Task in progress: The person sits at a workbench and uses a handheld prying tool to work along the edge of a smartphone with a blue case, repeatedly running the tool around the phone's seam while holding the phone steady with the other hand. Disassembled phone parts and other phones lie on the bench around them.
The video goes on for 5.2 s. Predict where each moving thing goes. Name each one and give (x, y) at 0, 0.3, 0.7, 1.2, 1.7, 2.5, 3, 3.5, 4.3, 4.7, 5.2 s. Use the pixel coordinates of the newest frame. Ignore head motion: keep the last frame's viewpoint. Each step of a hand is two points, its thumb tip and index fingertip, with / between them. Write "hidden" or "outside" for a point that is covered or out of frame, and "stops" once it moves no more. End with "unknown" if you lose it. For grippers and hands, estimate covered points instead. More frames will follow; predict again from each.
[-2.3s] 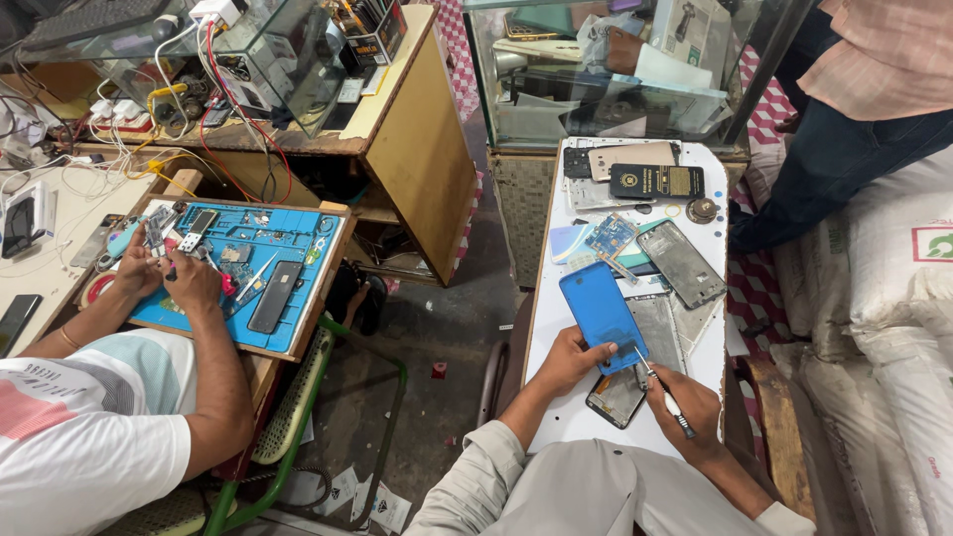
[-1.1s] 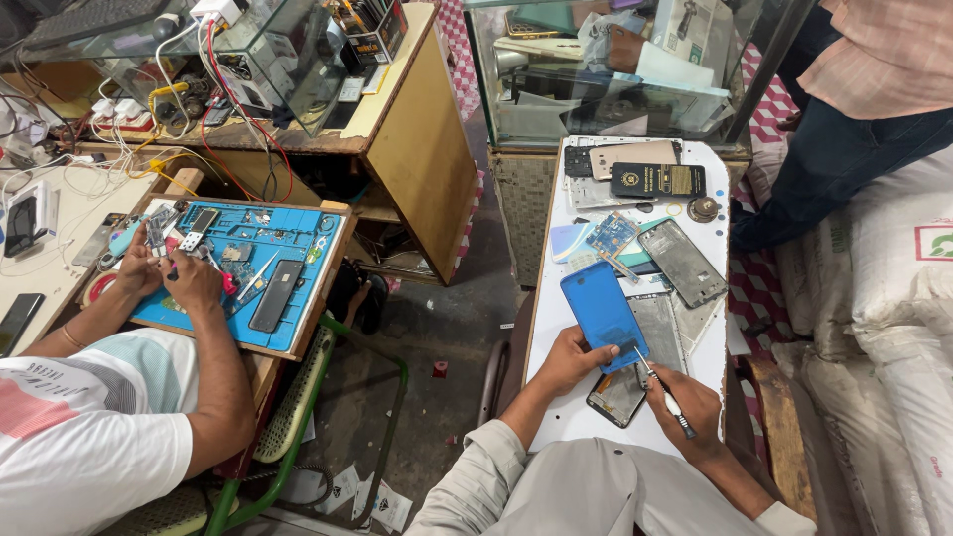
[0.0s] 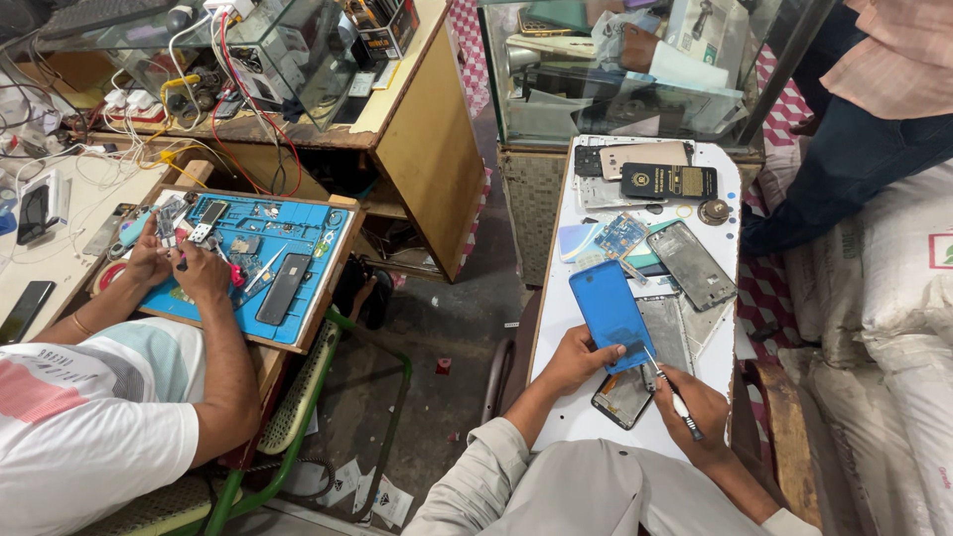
blue smartphone panel: (612, 316) (610, 316) (594, 317) (594, 318) (587, 320) (606, 322) stops
thin prying tool with white and black handle: (673, 393) (678, 392) (642, 404) (651, 403) (655, 398) (674, 389) stops
right hand: (656, 382)/(660, 370) (656, 383)/(659, 370) (637, 390)/(642, 377) (643, 388)/(649, 375) (647, 384)/(654, 373) (655, 378)/(668, 362) (652, 383)/(660, 370) (652, 379)/(662, 357) stops

